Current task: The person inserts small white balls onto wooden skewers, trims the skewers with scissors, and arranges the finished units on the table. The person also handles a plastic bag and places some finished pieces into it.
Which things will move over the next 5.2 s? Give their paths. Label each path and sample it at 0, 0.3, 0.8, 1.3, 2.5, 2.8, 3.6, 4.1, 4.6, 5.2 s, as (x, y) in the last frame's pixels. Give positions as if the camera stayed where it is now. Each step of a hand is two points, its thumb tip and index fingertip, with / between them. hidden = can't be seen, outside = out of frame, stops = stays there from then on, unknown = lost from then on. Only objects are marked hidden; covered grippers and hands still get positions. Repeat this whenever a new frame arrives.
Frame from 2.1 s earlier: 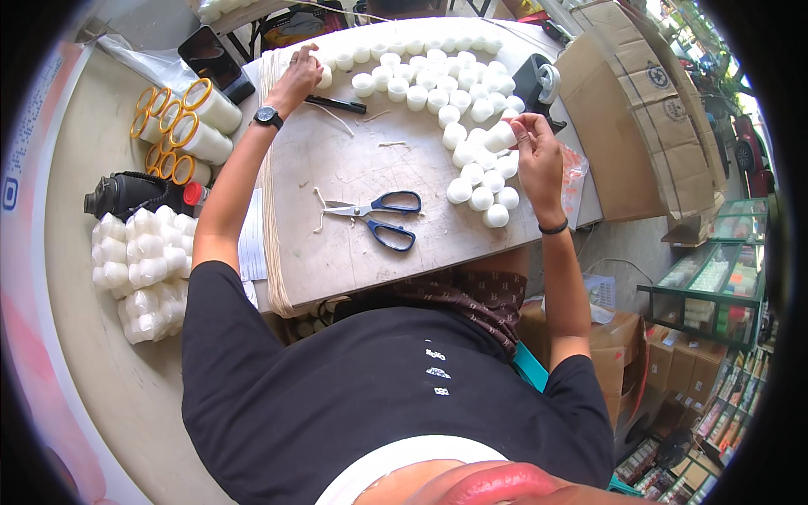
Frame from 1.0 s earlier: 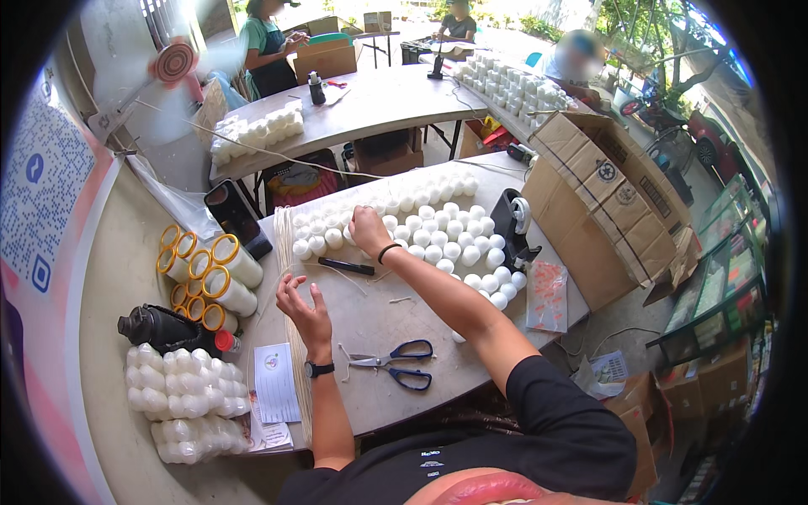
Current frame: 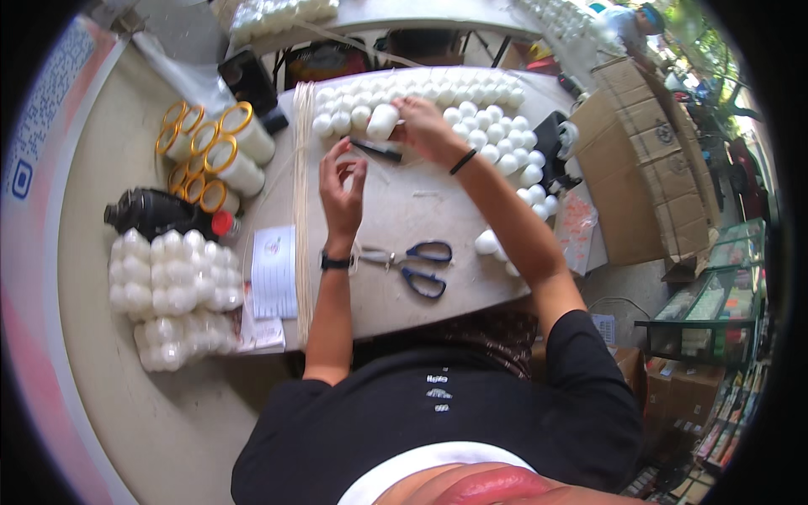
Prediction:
small white candle: (383, 121) (396, 142) (416, 179) (435, 191) (432, 184) (419, 178) (379, 112) stops
left hand: (362, 162)/(345, 142) (396, 175)/(365, 139) (418, 193)/(401, 161) (428, 204)/(414, 182) (429, 205)/(419, 185) (420, 198)/(406, 173) (386, 175)/(356, 150) (380, 172)/(371, 157) (475, 247)/(479, 225) (472, 250)/(474, 222)
right hand: (391, 99)/(381, 108) (408, 132)/(386, 136) (442, 171)/(417, 169) (456, 194)/(430, 183) (448, 197)/(434, 169) (424, 191)/(422, 160) (375, 119)/(397, 99) (525, 134)/(523, 139) (508, 276)/(547, 243) (523, 269)/(547, 248)

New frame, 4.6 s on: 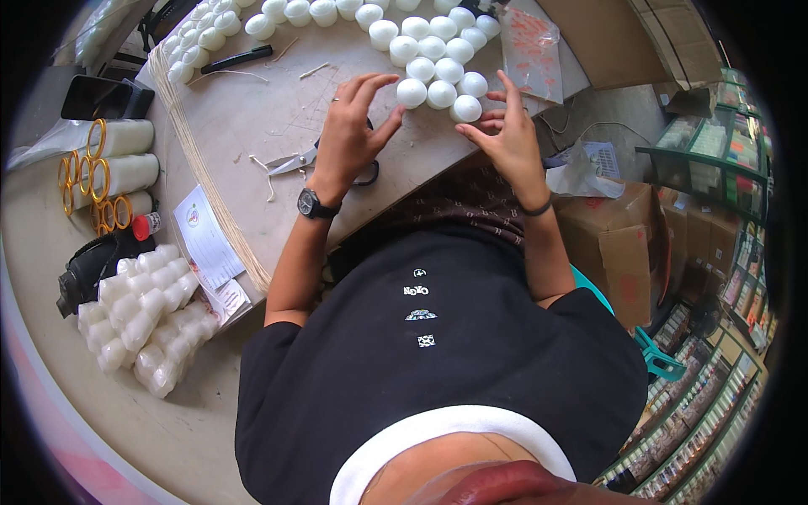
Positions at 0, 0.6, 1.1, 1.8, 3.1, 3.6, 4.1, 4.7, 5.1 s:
small white candle: (412, 92) (394, 92) stops
clear plastic bag: (532, 56) (532, 56) (532, 56) (532, 56) (532, 59) (604, 82) (563, 43) (429, 74) (421, 68)
left hand: (398, 107)/(392, 78) (400, 110)/(387, 77) (395, 104)/(380, 70) (391, 100)/(384, 71) (500, 146)/(515, 121) (552, 137)/(547, 88) (452, 58)/(425, 15) (358, 54)/(364, 76) (398, 81)/(357, 43)
right hand: (460, 126)/(499, 74) (478, 112)/(501, 79) (532, 98)/(535, 84) (536, 80)/(539, 77) (558, 66)/(555, 71) (632, 103)/(621, 96) (541, 68)/(534, 58) (498, 61)/(488, 61) (476, 70)/(471, 71)

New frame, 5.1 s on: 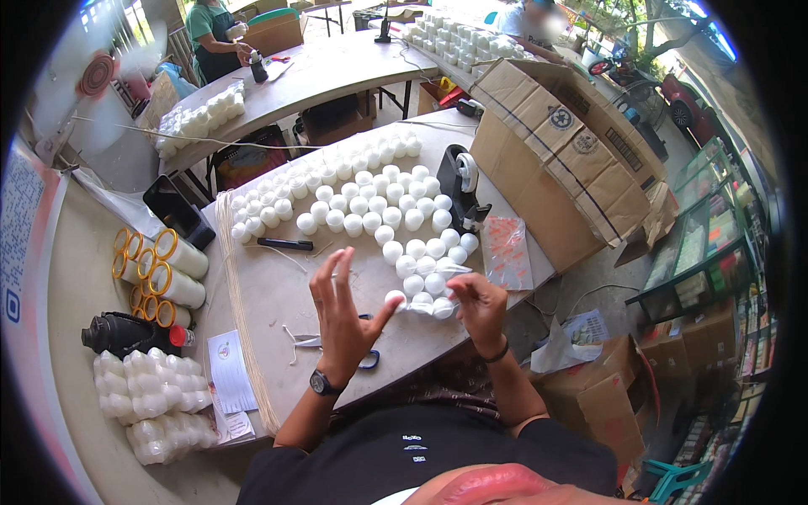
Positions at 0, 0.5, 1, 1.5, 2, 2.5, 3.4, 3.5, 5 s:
blue-handled scissors: (328, 343) (328, 343) (328, 340) (342, 331) (349, 337) stops
clear plastic bag: (410, 288) (298, 258) (224, 290) (232, 302) (218, 300) (265, 296) stops
white wick stick: (292, 343) (292, 343) (292, 343) (292, 343) (292, 343) (317, 298) (378, 320) (379, 320) (439, 326)
left hand: (395, 297)/(371, 267) (297, 279)/(297, 262) (201, 284)/(208, 266) (199, 284)/(200, 271) (263, 282)/(249, 261) (318, 296)/(311, 293) (374, 319)/(372, 311) (375, 319)/(372, 311) (404, 315)/(387, 275)
right hand: (450, 285)/(447, 286) (405, 329)/(395, 315) (359, 351)/(339, 328) (358, 352)/(350, 312) (370, 353)/(356, 327) (381, 338)/(377, 325) (386, 326)/(384, 311) (385, 326)/(385, 312) (445, 325)/(443, 324)

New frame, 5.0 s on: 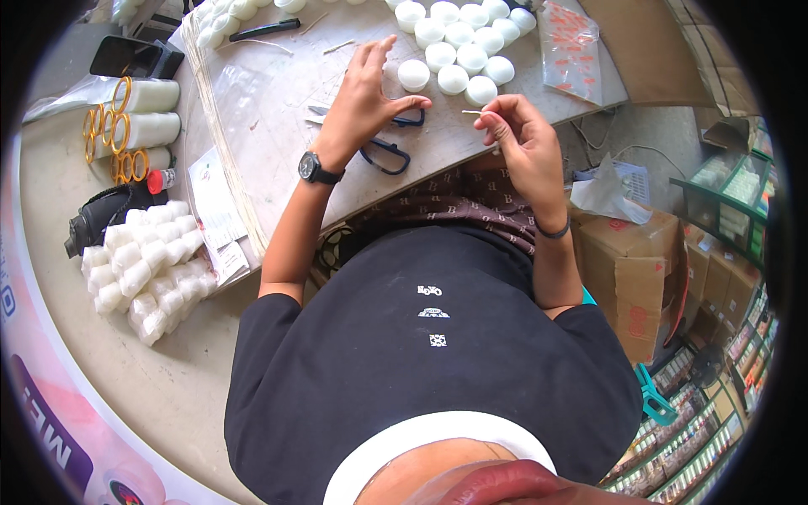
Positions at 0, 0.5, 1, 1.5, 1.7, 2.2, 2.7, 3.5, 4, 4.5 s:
small white candle: (413, 74) (425, 75) (435, 82) (430, 83) (435, 88) (428, 87) (435, 94) (401, 89) (369, 86) (276, 69)
white wick stick: (477, 112) (484, 88) (469, 91) (473, 94) (469, 93) (472, 101) (435, 95) (384, 49) (344, 45) hidden
left hand: (428, 96)/(403, 43) (403, 62)/(431, 65) (409, 70)/(439, 74) (413, 76)/(436, 68) (422, 85)/(437, 71) (415, 86)/(428, 69) (424, 96)/(435, 71) (394, 76)/(425, 81) (352, 69)/(385, 67) (272, 66)/(269, 44)
right hand: (485, 115)/(483, 114) (479, 96)/(492, 88) (467, 101)/(480, 93) (476, 108)/(487, 74) (469, 106)/(477, 71) (474, 109)/(484, 78) (478, 115)/(471, 101) (425, 114)/(407, 60) (385, 107)/(378, 56) (377, 147)/(363, 119)

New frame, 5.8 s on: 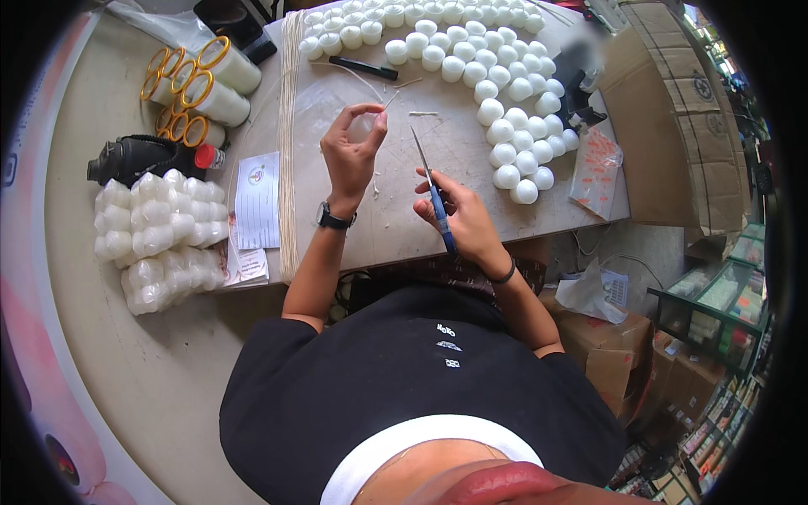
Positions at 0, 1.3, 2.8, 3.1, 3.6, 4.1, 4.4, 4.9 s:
blue-handled scissors: (436, 199) (429, 183) (427, 179) (426, 178) (427, 180) (440, 163) (442, 166) (454, 185)
small white candle: (362, 128) (355, 102) (385, 26) (382, 27) (381, 28) stops
left hand: (382, 114)/(378, 108) (350, 85)/(355, 79) (386, 16)/(380, 13) (387, 22)/(378, 17) (380, 20)/(382, 21) (381, 16)/(371, 3) (413, 63)/(409, 49) (415, 166)/(425, 139)
right hand: (408, 206)/(420, 176) (429, 204)/(431, 170) (428, 199)/(430, 165) (428, 200)/(430, 163) (429, 202)/(431, 166) (440, 189)/(445, 158) (442, 189)/(445, 167) (535, 230)/(532, 229)

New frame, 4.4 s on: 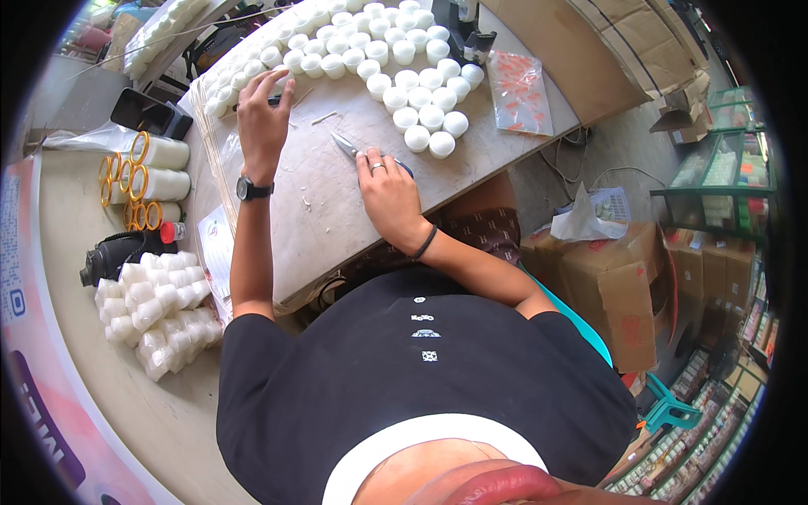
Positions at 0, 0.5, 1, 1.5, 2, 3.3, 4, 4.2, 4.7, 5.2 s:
blue-handled scissors: (361, 158) (372, 170) stops
left hand: (292, 81)/(285, 70) (332, 168)/(329, 141) (336, 261)/(318, 212) (314, 249)/(314, 223) (327, 250)/(317, 206) (332, 222)/(283, 182) (307, 112)/(303, 103) (312, 90)/(307, 78) (291, 135)/(296, 113) (295, 114)/(292, 110)
right hand: (369, 178)/(365, 157) (464, 180)/(462, 180) (508, 244)/(507, 248) (500, 250)/(501, 259) (501, 244)/(502, 253) (513, 232)/(513, 240) (513, 231)/(512, 238) (513, 229)/(515, 231) (437, 182)/(433, 175) (380, 183)/(377, 170)

